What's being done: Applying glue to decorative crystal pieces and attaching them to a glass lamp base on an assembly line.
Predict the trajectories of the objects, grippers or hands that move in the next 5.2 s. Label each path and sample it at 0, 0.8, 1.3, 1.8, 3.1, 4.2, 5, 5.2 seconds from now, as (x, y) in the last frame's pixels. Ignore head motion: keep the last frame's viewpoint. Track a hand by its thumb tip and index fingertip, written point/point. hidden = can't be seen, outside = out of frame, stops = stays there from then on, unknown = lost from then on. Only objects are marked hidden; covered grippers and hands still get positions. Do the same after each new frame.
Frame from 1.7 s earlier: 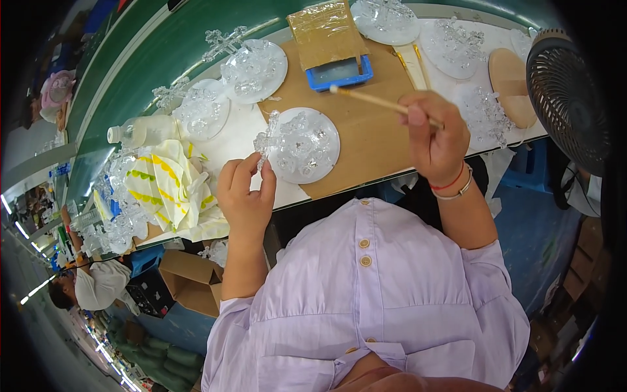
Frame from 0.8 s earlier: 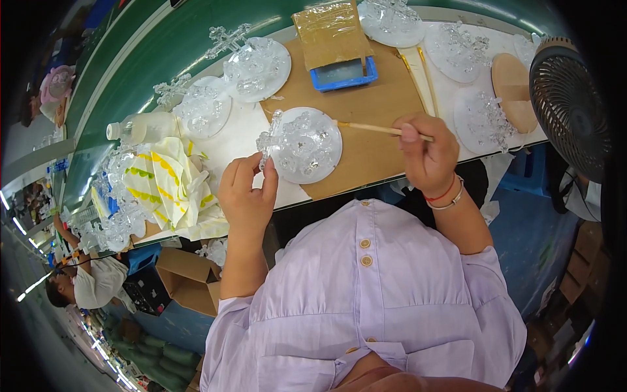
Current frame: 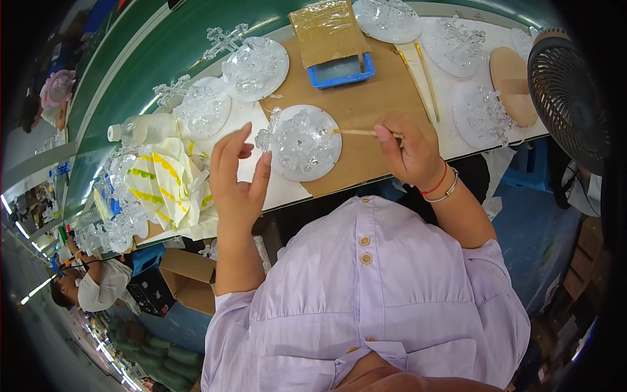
wooden-handled glue brush: (365, 133) (365, 146) (360, 128) (363, 129) (362, 147) (377, 146) (362, 143) (367, 131)
left hand: (264, 152)/(250, 129) (269, 152)/(265, 131) (262, 153)/(254, 134) (248, 158)/(243, 135) (268, 163)/(255, 145) (292, 157)/(273, 146) (294, 164)/(277, 152) unknown
right hand: (380, 130)/(383, 126) (381, 142)/(383, 143) (368, 126)/(373, 122) (361, 123)/(370, 121) (370, 145)/(377, 145) (399, 147)/(403, 144) (379, 144)/(381, 141) (385, 129)/(387, 125)

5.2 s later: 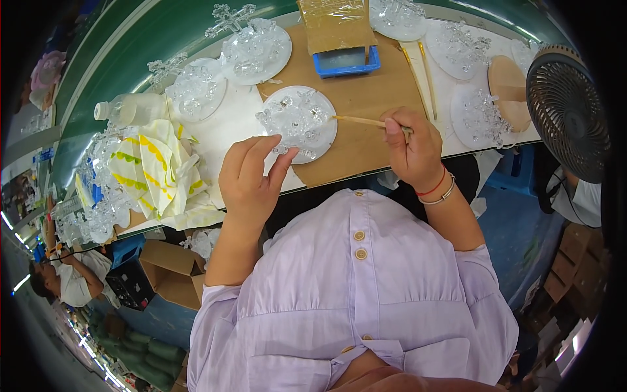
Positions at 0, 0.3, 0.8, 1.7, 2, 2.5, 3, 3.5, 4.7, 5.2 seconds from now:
wooden-handled glue brush: (370, 122) (367, 121) (363, 136) (386, 59) (378, 57) (386, 112) (371, 106) (370, 125) (366, 139) (374, 54)
right hand: (389, 121)/(390, 118) (382, 122)/(385, 118) (380, 141)/(383, 138) (391, 51)/(403, 55) (381, 49)/(393, 52) (413, 104)/(413, 103) (391, 95)/(393, 97) (388, 116)/(392, 117) (382, 131)/(385, 131) (386, 44)/(395, 46)

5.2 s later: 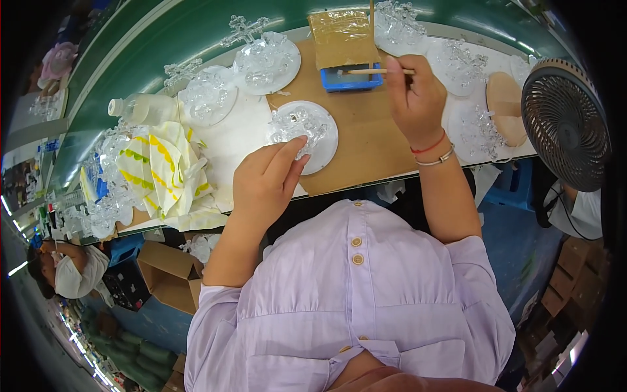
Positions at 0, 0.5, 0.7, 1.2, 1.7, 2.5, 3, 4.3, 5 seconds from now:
wooden-handled glue brush: (376, 72) (392, 83) (396, 122) (362, 132) (353, 154) (361, 136) (364, 138) (370, 138) (370, 165)
crystal cross ornament on round base: (303, 132) (305, 125) (304, 128) (304, 132) (303, 133) (302, 133) (302, 133) (310, 136) (316, 137)
left hand: (304, 158)/(304, 139) (319, 140)/(312, 121) (317, 140)/(307, 120) (297, 155)/(290, 129) (290, 161)/(289, 149) (289, 158)/(289, 151) (291, 157)/(289, 150) (307, 160)/(308, 152) (322, 162)/(320, 156)
right hand: (387, 61)/(395, 64) (411, 77)/(415, 77) (425, 120)/(427, 120) (373, 124)/(378, 123) (361, 151)/(367, 151) (373, 128)/(377, 129) (374, 131)/(380, 131) (382, 133)/(386, 133) (381, 159)/(387, 159)

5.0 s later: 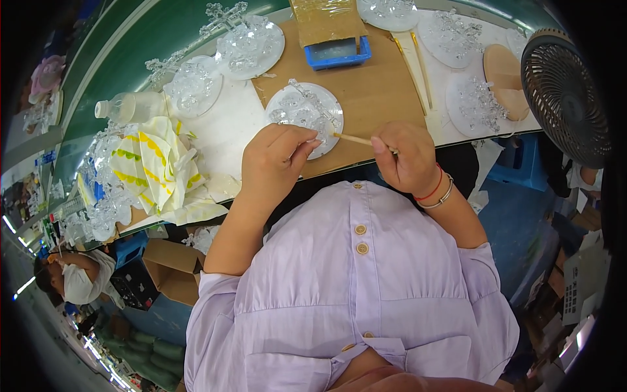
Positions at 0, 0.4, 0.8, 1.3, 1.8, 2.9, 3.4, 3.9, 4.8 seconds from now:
wooden-handled glue brush: (363, 142) (364, 114) (376, 129) (364, 150) (374, 132) (443, 123) (433, 112) (419, 98) (385, 58)
crystal cross ornament on round base: (305, 117) (306, 118) (308, 116) (313, 115) (311, 115) hidden outside outside outside
crystal cross ornament on round base: (248, 45) (248, 45) (248, 45) (248, 45) (248, 45) (248, 45) (248, 45) (238, 47) (297, 115)
left hand: (314, 142)/(311, 136) (313, 144)/(312, 137) (317, 141)/(314, 135) (328, 133)/(322, 128) (327, 136)/(322, 130) (129, 12)/(125, 6) outside (228, 27)/(224, 16) (276, 117)/(263, 102)
right hand: (375, 135)/(381, 135) (375, 110)/(382, 110) (386, 128)/(390, 130) (374, 160)/(382, 160) (383, 131)/(391, 131) (504, 150)/(494, 139) (477, 164)/(473, 141) (468, 158)/(462, 125) (412, 60)/(413, 57)

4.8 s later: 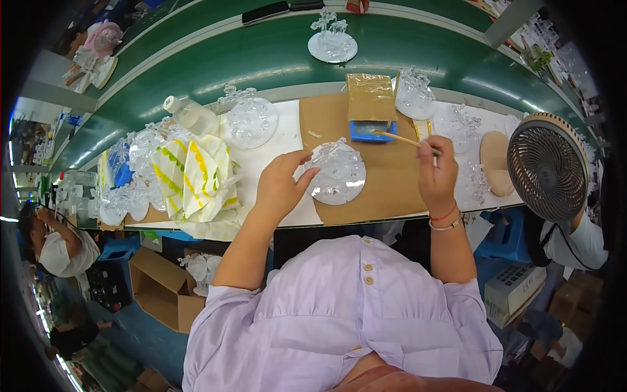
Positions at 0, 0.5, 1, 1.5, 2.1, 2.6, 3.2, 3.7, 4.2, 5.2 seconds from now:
wooden-handled glue brush: (407, 141) (380, 127) (385, 125) (405, 124) (412, 181) (370, 193) (363, 182) (365, 175) (340, 176) (341, 157)
right hand: (425, 144)/(426, 142) (386, 125)/(392, 122) (389, 119)/(397, 120) (418, 114)/(420, 121) (450, 179)/(444, 179) (381, 211)/(388, 207) (372, 201)/(376, 196) (378, 177)/(379, 175) (343, 184)/(348, 179) (333, 158)/(345, 158)

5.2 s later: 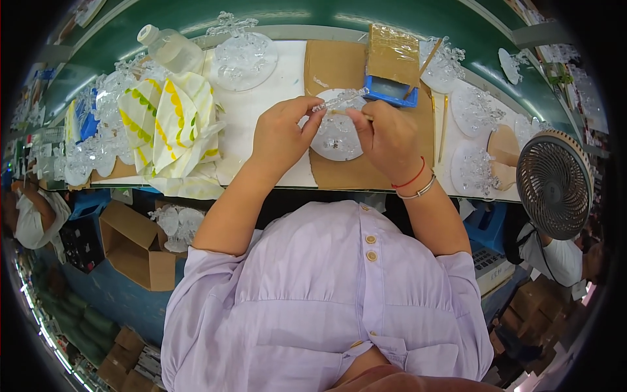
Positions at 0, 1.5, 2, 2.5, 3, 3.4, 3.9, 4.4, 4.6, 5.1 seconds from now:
wooden-handled glue brush: (357, 116) (391, 121) (381, 123) (350, 130) (382, 124) (397, 119) (402, 118) (401, 144) (413, 147) (414, 101)
left hand: (321, 113)/(318, 103) (319, 111)/(316, 101) (319, 113)/(316, 104) (318, 111)/(315, 101) (318, 111)/(315, 102) (313, 113)/(310, 103) (309, 113)/(306, 104) (307, 112)/(302, 100) (305, 112)/(300, 101) (305, 115)/(302, 107)
right hand: (346, 115)/(361, 118) (397, 117)/(403, 118) (389, 130)/(394, 127) (345, 159)/(351, 155) (388, 121)/(397, 121) (403, 117)/(405, 114) (405, 118)/(406, 116) (406, 150)/(409, 148) (419, 153)/(419, 151) (417, 106)/(428, 102)

